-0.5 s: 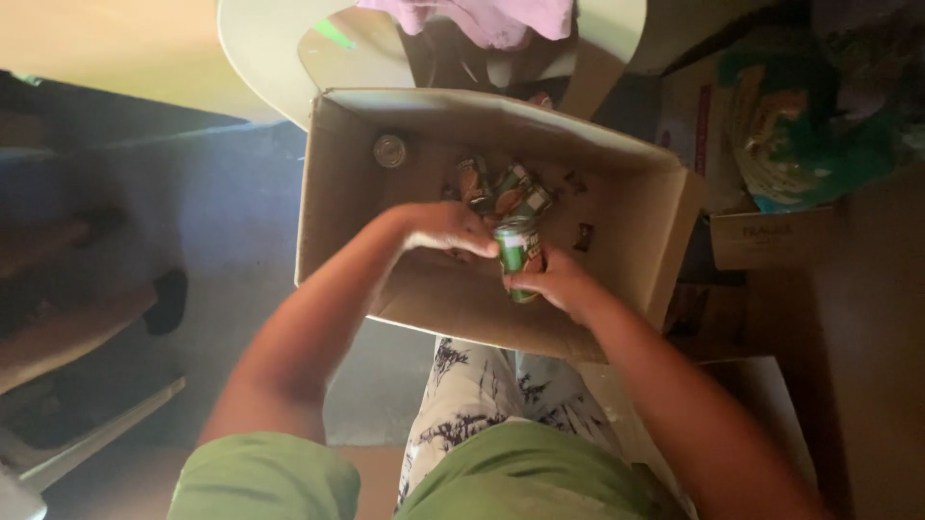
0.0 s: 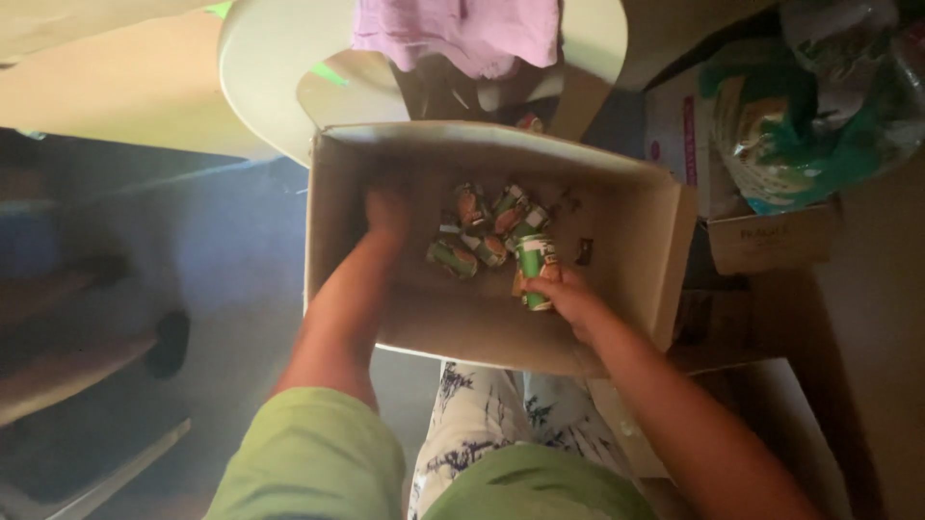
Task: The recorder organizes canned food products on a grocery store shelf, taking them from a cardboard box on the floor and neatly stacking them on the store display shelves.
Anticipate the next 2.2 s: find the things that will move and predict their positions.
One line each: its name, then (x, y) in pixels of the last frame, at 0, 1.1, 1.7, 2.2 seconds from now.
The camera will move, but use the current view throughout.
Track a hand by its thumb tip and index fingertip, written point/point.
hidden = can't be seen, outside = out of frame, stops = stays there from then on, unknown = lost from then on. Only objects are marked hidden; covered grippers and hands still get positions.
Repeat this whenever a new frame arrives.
green Fresca tuna can: (538, 270) (760, 265) hidden hidden
green Fresca tuna can: hidden (532, 257) (730, 203) hidden
left hand: (407, 196)/(400, 192) (577, 474)/(594, 311) outside unknown
right hand: (527, 285)/(526, 280) (771, 333)/(774, 214) unknown

